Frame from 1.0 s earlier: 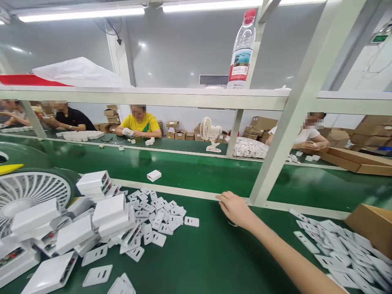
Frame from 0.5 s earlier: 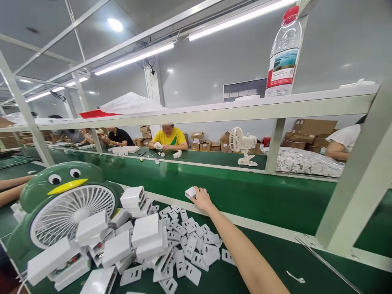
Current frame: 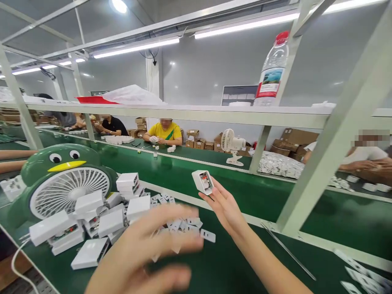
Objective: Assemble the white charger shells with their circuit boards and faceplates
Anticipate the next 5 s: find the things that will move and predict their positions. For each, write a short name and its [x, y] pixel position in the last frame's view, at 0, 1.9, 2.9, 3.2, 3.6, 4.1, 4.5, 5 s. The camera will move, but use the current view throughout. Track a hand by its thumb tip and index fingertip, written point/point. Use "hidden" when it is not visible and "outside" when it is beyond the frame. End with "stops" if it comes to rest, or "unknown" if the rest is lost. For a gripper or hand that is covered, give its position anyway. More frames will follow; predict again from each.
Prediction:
white charger shell with circuit board: [203, 181] hidden hidden outside hidden hidden hidden outside
white slotted faceplate: hidden hidden [385, 231] [388, 232] [358, 216] outside [355, 258] [309, 247]
left hand: [193, 245]/[197, 212] [257, 221]/[265, 189] [265, 227]/[286, 203] [267, 226]/[288, 204] [269, 227]/[296, 209] [272, 232]/[295, 209] [280, 240]/[301, 215] [276, 233]/[295, 214]
right hand: [212, 186]/[205, 175] outside outside/[387, 251] outside [371, 225]/[352, 206] outside/[388, 222] [348, 253]/[387, 250] [306, 241]/[312, 233]

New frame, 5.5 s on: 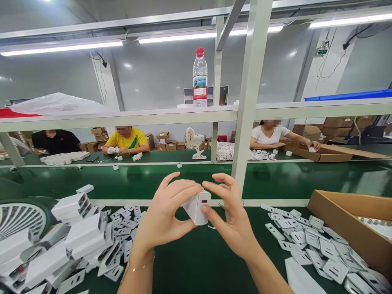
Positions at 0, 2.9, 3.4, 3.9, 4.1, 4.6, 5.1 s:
white slotted faceplate: hidden hidden hidden [237, 231] [223, 235] [186, 217] [200, 218]
right hand: [204, 204]/[204, 185] [331, 182]/[333, 188] [256, 205]/[257, 201] [242, 237]/[240, 224] [221, 238]/[232, 235] [200, 223]/[200, 205] [208, 200]/[192, 199]

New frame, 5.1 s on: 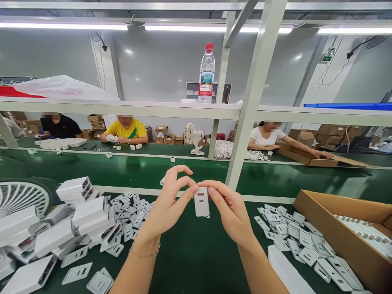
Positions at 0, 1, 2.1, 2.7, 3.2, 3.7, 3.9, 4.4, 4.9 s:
white charger shell with circuit board: [164, 181] [187, 179] [199, 180] [212, 194] [214, 193] [211, 192] stops
white slotted faceplate: [202, 202] [265, 173] [242, 183] [235, 191] [225, 198] [219, 195] [217, 195] [213, 191] [213, 191]
left hand: [196, 185]/[196, 197] [191, 175]/[187, 174] [192, 163]/[197, 163] [206, 172]/[219, 170] [209, 171]/[220, 170] [211, 171]/[218, 174] [212, 171]/[217, 175] [208, 167]/[214, 174] [205, 166]/[215, 172]
right hand: [210, 187]/[195, 186] [268, 168]/[271, 159] [246, 179]/[250, 174] [240, 187]/[243, 183] [229, 196]/[233, 192] [219, 192]/[217, 188] [215, 193]/[214, 185] [213, 185]/[207, 177] [222, 182]/[204, 177]

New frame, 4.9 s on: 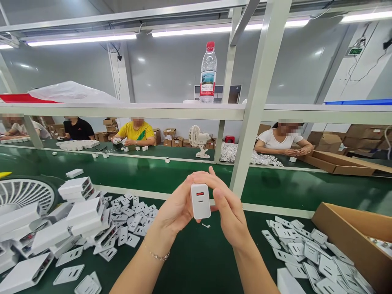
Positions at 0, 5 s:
left hand: [193, 172]/[209, 178] [158, 188]/[154, 180]
right hand: [210, 191]/[191, 185] [271, 214]/[272, 211]

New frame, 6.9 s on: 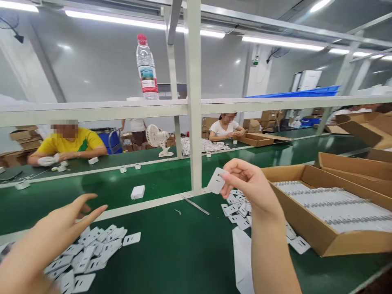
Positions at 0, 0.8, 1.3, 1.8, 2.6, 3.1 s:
white charger shell with circuit board: [138, 192] [159, 179] [142, 213] [97, 219] [145, 214] [167, 213]
white slotted faceplate: [217, 181] [236, 165] [215, 182] [194, 193] [158, 215] [176, 215]
right hand: [220, 173]/[224, 177] [238, 164]/[239, 166] [218, 179]/[216, 168] [198, 191]/[195, 181] [167, 210]/[155, 205] [164, 207]/[156, 185]

